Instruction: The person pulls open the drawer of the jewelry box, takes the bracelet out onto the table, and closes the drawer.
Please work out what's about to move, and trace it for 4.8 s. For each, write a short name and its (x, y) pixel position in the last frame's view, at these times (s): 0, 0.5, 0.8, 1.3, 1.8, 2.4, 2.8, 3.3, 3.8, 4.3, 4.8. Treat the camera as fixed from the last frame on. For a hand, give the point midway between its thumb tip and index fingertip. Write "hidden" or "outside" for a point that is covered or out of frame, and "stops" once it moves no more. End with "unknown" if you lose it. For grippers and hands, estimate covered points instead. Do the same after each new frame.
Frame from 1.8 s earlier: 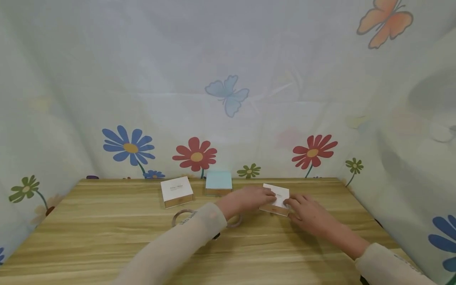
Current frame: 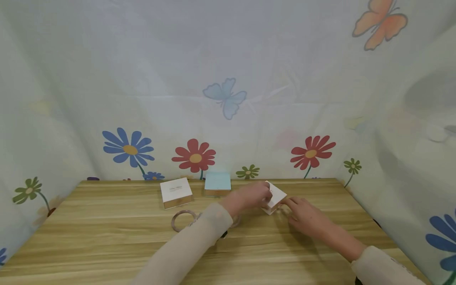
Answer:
white jewelry box with sliding drawer: (272, 197) (272, 196) (267, 198) (266, 200) (260, 194) (258, 194) (258, 195) (259, 194) (258, 194) (261, 194) (262, 194)
left hand: (262, 204) (261, 202) (263, 204) (264, 204) (258, 200) stops
right hand: (279, 208) (278, 205) (278, 204) (275, 205) (271, 197) (265, 191) (262, 194) (263, 194) (264, 194) (269, 195) (271, 195)

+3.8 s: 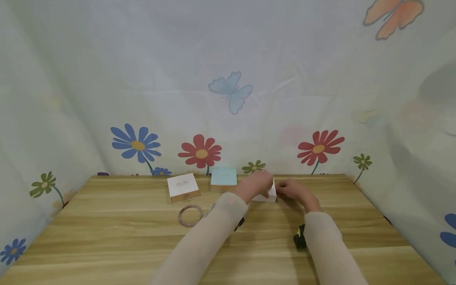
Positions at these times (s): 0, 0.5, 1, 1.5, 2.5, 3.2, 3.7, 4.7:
white jewelry box with sliding drawer: (264, 190) (267, 190) (268, 190) (270, 190) (274, 191) stops
right hand: (271, 190) (275, 192) (278, 191) (283, 192) (291, 193) (293, 193) (292, 191) (274, 185)

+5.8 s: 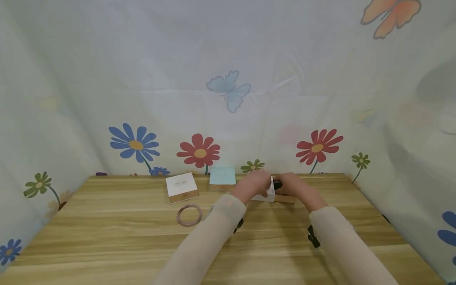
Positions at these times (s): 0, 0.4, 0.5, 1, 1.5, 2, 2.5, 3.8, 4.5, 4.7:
pale lilac bangle bracelet: hidden hidden hidden hidden hidden hidden hidden (288, 188) (284, 205) (284, 205)
right hand: (268, 187) (269, 189) (269, 188) (271, 188) (271, 187) (270, 187) (272, 189) (277, 191) (273, 202) (271, 202)

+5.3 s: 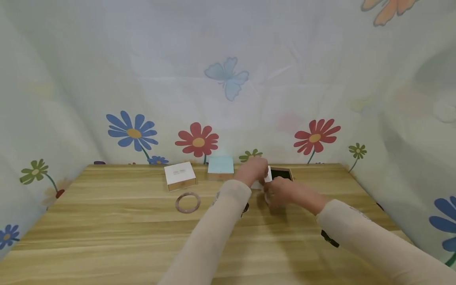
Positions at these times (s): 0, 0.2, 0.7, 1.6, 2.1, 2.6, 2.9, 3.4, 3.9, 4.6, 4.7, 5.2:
right hand: (262, 198) (262, 202) (261, 203) (261, 203) (263, 194) (289, 175) (294, 180) (287, 180) stops

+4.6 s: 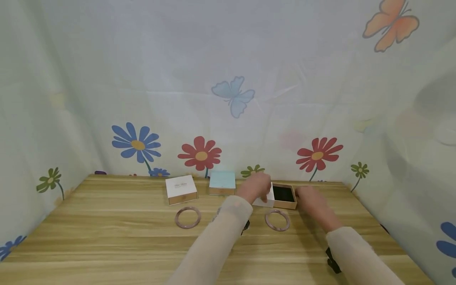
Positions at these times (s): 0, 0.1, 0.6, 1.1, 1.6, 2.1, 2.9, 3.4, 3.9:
white jewelry box with sliding drawer: (273, 196) (273, 196) (273, 196) (272, 195) (271, 196) (269, 195) (263, 195) stops
right hand: (290, 196) (291, 196) (291, 196) (289, 196) (287, 195) (281, 194) (269, 194) stops

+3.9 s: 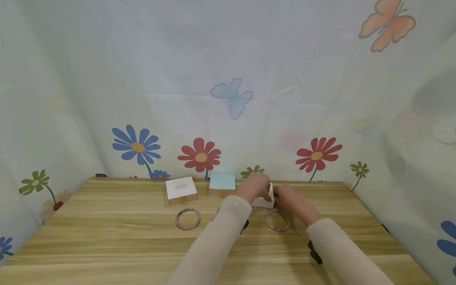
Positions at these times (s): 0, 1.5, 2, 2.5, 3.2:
white jewelry box with sliding drawer: (263, 196) (263, 188) (266, 186) (268, 187) (269, 188)
right hand: (268, 196) (273, 209) (269, 207) (271, 209) (272, 215)

